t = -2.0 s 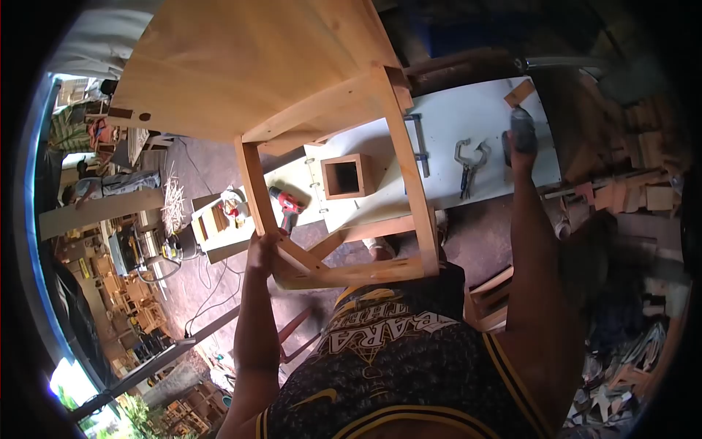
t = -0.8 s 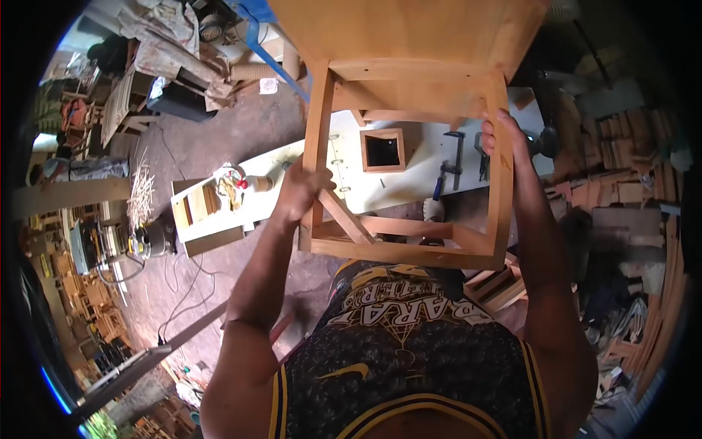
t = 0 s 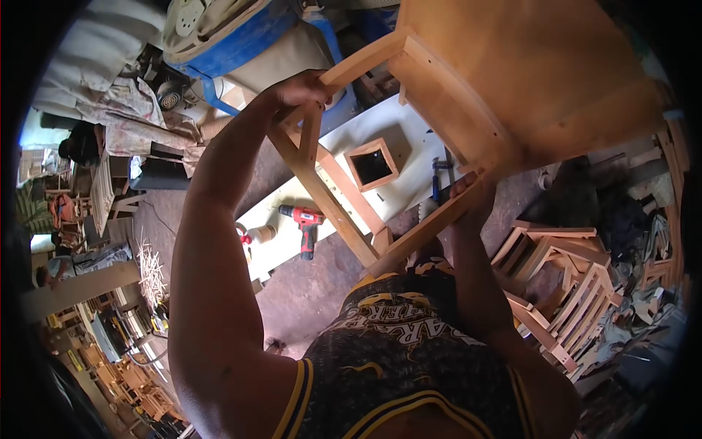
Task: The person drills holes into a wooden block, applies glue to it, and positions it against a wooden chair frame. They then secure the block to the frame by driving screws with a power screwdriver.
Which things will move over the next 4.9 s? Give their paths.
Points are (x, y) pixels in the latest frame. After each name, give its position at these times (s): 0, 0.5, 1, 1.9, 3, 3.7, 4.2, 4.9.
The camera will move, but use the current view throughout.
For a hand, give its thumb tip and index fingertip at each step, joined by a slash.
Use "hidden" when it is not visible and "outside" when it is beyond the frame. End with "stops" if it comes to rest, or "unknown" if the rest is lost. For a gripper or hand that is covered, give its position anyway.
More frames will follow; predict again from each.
wooden chair frame: (428, 126) (428, 129) (427, 135) (422, 114) (393, 109) (412, 149) (336, 150) (340, 153)
left hand: (326, 99)/(338, 86) (329, 89)/(334, 74) (333, 179)/(318, 173) (327, 179)/(320, 179) (317, 182)/(310, 186) (316, 214)/(321, 207) (290, 224)/(284, 223) (290, 222)/(293, 224)
right hand: (488, 173)/(481, 168) (471, 173)/(464, 167) (429, 187)/(440, 182) (525, 188)/(523, 187) (501, 156)/(500, 150) (340, 239)/(326, 224) (312, 215)/(305, 203) (310, 212)/(308, 206)

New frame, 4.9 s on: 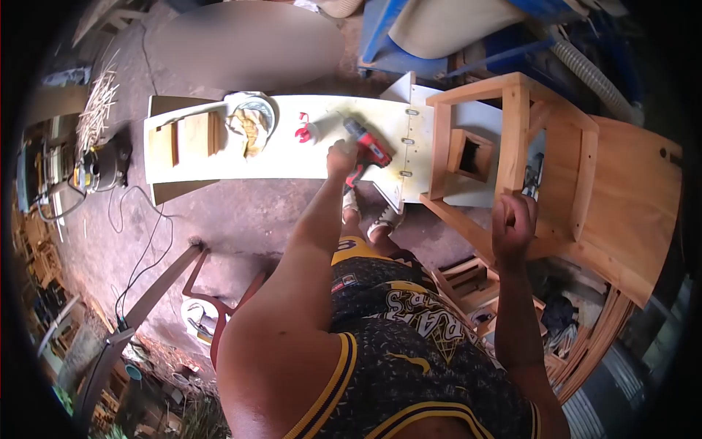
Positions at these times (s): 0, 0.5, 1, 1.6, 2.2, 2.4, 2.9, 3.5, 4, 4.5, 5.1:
wooden chair frame: (548, 181) (539, 171) (518, 166) stops
red cordless drill: (370, 147) (363, 147) (363, 147) (363, 147) (363, 147) (363, 147) (371, 146) (383, 137) (320, 129) (320, 126) (321, 122)
small wooden block: (213, 133) (213, 133) (199, 128) (182, 142) (275, 152) (299, 146) (321, 120) (323, 111) (327, 106) stops
glue bottle with red cap: (306, 134) (306, 134) (303, 133) (249, 152) stops
left hand: (355, 146)/(352, 148) (241, 156)/(231, 154) (204, 142)/(196, 129) (174, 150)/(174, 141) (259, 153)/(261, 143) (297, 149)/(289, 141) (328, 138)/(327, 127) (323, 136)/(329, 120) (326, 150)/(329, 129) (327, 121)/(308, 106) (329, 118)/(310, 103)
right hand: (501, 205)/(505, 199) (494, 204)/(497, 200) (287, 150)/(301, 119) (314, 163)/(318, 157) (298, 73)/(298, 69) (310, 89)/(312, 84) (362, 157)/(380, 160) (366, 157)/(383, 138) (335, 140)/(338, 131) (338, 137)/(339, 128) (334, 133)/(338, 124)

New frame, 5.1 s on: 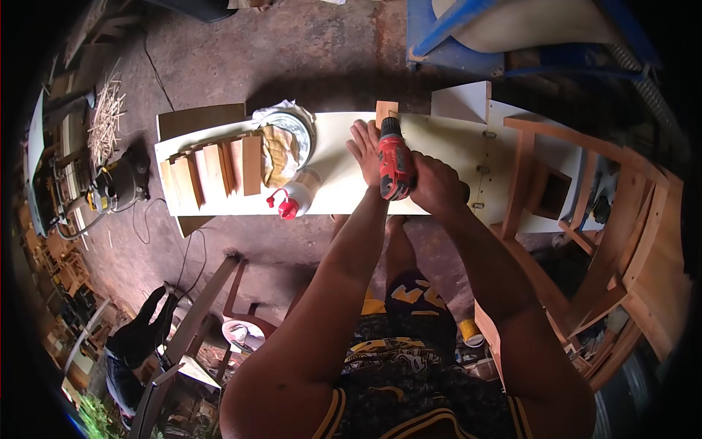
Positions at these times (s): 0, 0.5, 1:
red cordless drill: (395, 162) (394, 158) (394, 147)

